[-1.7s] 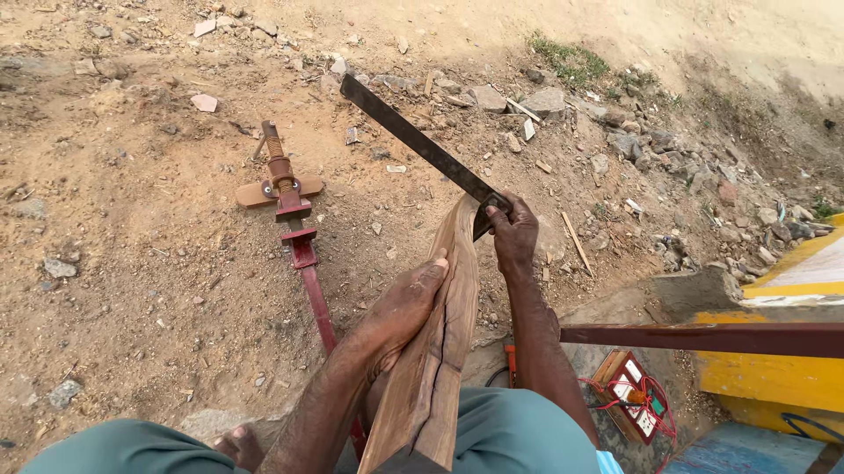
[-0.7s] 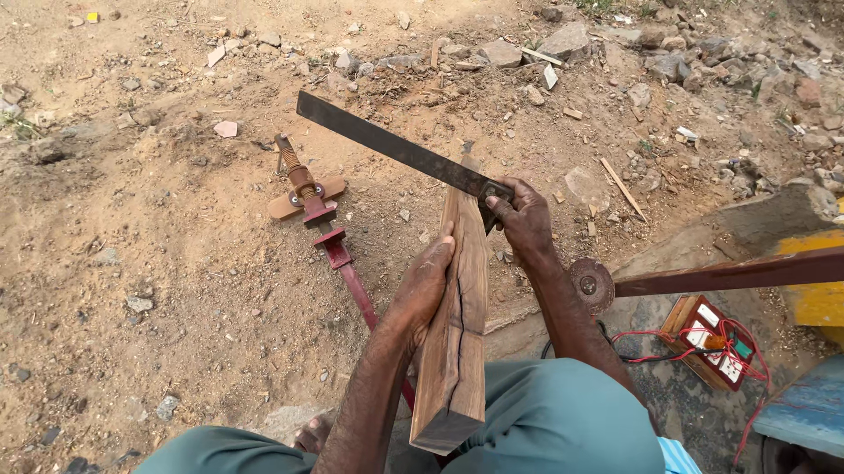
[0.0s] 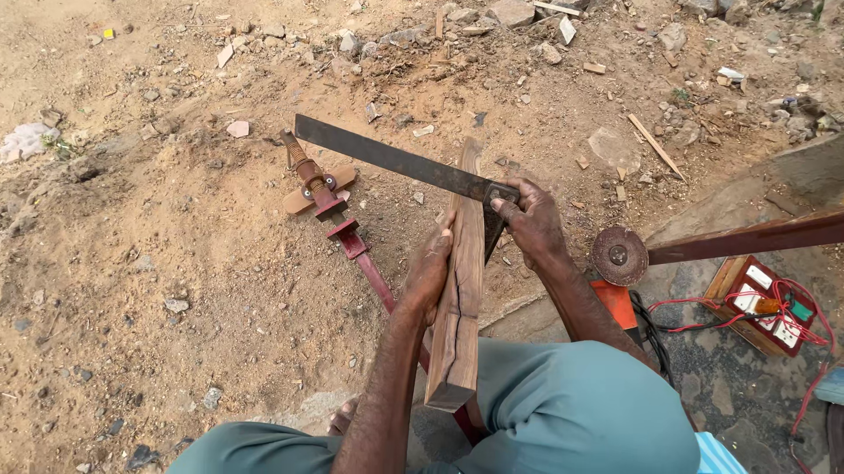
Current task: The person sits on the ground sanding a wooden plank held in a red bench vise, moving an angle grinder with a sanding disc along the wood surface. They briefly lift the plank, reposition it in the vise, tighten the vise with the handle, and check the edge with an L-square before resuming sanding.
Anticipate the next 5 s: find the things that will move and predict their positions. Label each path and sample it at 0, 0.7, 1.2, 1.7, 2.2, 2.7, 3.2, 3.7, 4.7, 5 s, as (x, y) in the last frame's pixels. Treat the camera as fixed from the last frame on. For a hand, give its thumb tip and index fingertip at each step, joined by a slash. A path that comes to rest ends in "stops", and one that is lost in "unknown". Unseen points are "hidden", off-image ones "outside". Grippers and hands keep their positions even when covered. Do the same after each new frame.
wooden plank: (460, 290) (464, 300) (464, 299) (492, 297) (488, 291) (468, 206) (466, 173) (388, 182) (419, 204) (355, 191)
metal L-square: (411, 166) (426, 195) (418, 205) (419, 204) (409, 226) (519, 230) stops
left hand: (443, 234)/(451, 217) (459, 235)/(465, 227) (457, 237)/(460, 238) (473, 235)/(473, 244) (468, 223)/(472, 231) (462, 206)/(455, 212) (427, 188)/(457, 191) (334, 192)/(391, 159) (395, 173)/(404, 209) (346, 207)/(332, 192)
right hand: (495, 206)/(494, 188) (502, 235)/(503, 218) (508, 244)/(508, 225) (537, 247)/(536, 226) (540, 265)/(539, 242) (494, 165)/(496, 163) (527, 189)/(490, 190) (471, 299)/(441, 231) (445, 205)/(430, 155) (387, 194)/(385, 169)

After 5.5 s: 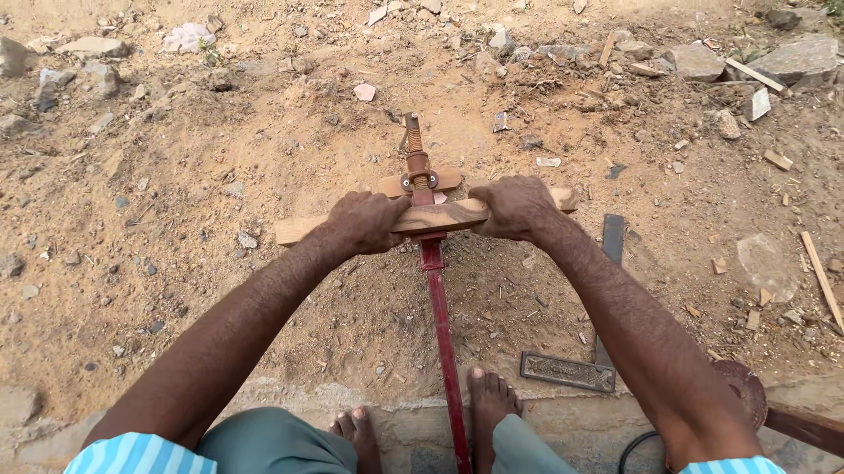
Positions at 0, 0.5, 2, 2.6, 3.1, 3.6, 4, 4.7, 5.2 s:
wooden plank: (429, 217) (427, 207) (418, 195) (419, 188) (403, 187) (348, 186) (293, 165) (311, 183) (324, 197)
metal vise handle: (405, 136) (405, 136) (405, 136) (419, 110) (421, 102) (419, 86) (363, 60) (395, 103) (373, 127)
left hand: (403, 240)/(403, 205) (404, 239)/(400, 215) (406, 243)/(407, 211) (411, 240)/(409, 211) (410, 232)/(405, 215) (440, 235)/(449, 195) (434, 178)/(434, 156) (440, 157)/(443, 124) (452, 207)/(451, 155)
right hand: (469, 232)/(475, 202) (536, 118)/(515, 107) (423, 75)/(428, 89) (354, 123)/(349, 123) (422, 87)/(427, 92) (408, 56)/(404, 59) (360, 85)/(377, 93) (333, 118)/(339, 123) (332, 143)/(333, 135)

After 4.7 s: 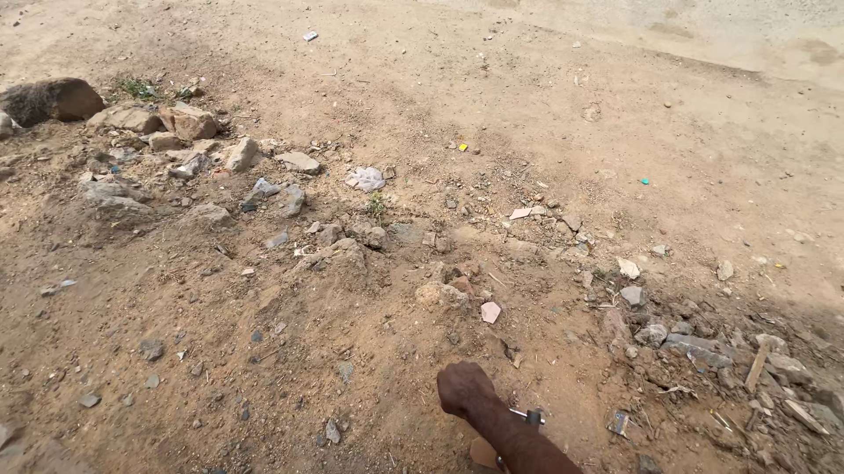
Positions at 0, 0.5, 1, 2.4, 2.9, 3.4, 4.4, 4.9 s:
metal vise handle: (521, 415) (491, 441) stops
left hand: outside/(565, 468) outside outside outside outside outside outside unknown
right hand: (455, 389)/(458, 398) (449, 472)/(453, 456) outside unknown

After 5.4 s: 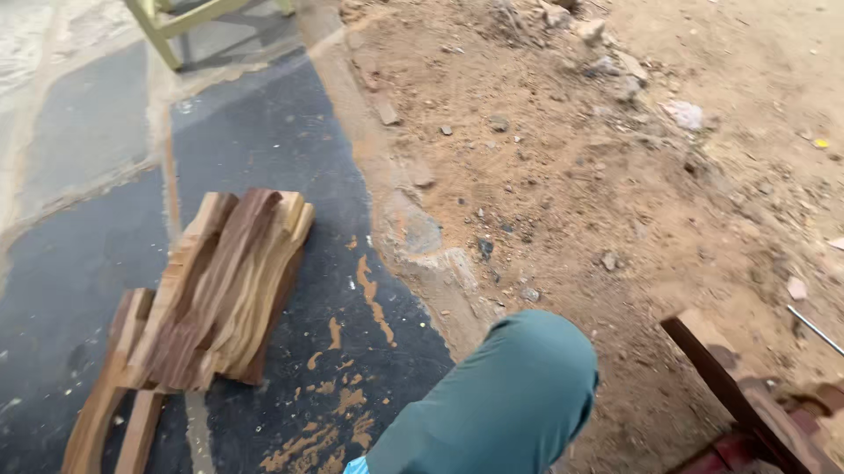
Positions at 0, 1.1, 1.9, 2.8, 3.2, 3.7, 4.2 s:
left hand: outside outside outside outside/(690, 468) outside outside/(686, 470) outside/(675, 463)
right hand: (832, 465)/outside outside outside (703, 473)/outside outside (686, 470)/outside (687, 467)/outside

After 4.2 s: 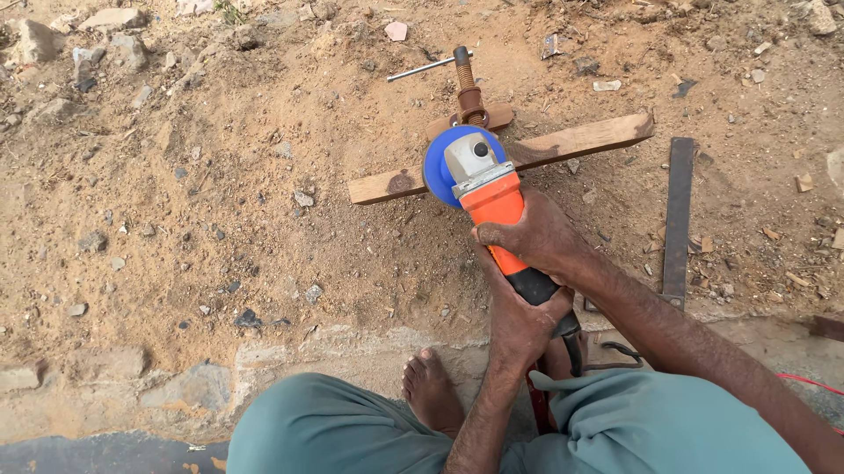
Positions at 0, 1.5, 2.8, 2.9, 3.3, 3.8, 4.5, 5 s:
left hand: (570, 290)/(476, 237) (565, 291)/(478, 237) (561, 296)/(472, 240) (565, 297)/(476, 241) (558, 297)/(476, 242) (563, 300)/(480, 242) (585, 294)/(495, 233) (583, 287)/(493, 227)
right hand: (479, 236)/(494, 213) (474, 238)/(492, 209) (470, 239)/(486, 215) (473, 241)/(491, 219) (470, 242)/(488, 216) (474, 244)/(494, 214) (491, 236)/(511, 209) (490, 229)/(507, 211)

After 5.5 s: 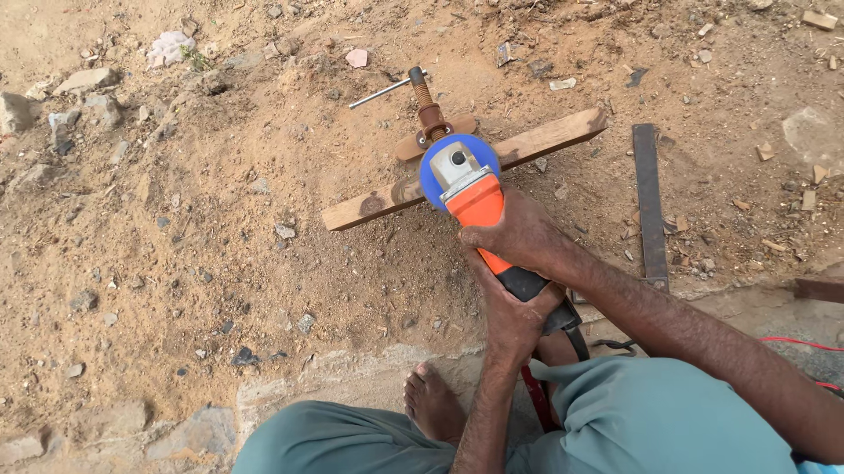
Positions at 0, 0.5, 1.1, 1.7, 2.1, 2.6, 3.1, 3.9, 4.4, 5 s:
orange angle grinder: (476, 207) (509, 201) (472, 205) (459, 208) (480, 207) (551, 185) (483, 200) (580, 179) (490, 207) (491, 202)
left hand: (564, 286)/(467, 241) (583, 288)/(489, 231) (561, 285)/(466, 238) (546, 284)/(452, 242) (569, 288)/(473, 242) (630, 287)/(544, 219) (575, 282)/(477, 235) (654, 282)/(565, 211) (583, 283)/(491, 239) (580, 283)/(481, 236)
right hand: (468, 238)/(488, 210) (488, 233)/(504, 205) (463, 240)/(486, 212) (451, 241)/(467, 215) (471, 239)/(491, 219) (531, 220)/(560, 188) (474, 234)/(502, 200) (553, 212)/(587, 185) (481, 241)/(504, 199) (479, 237)/(495, 211)

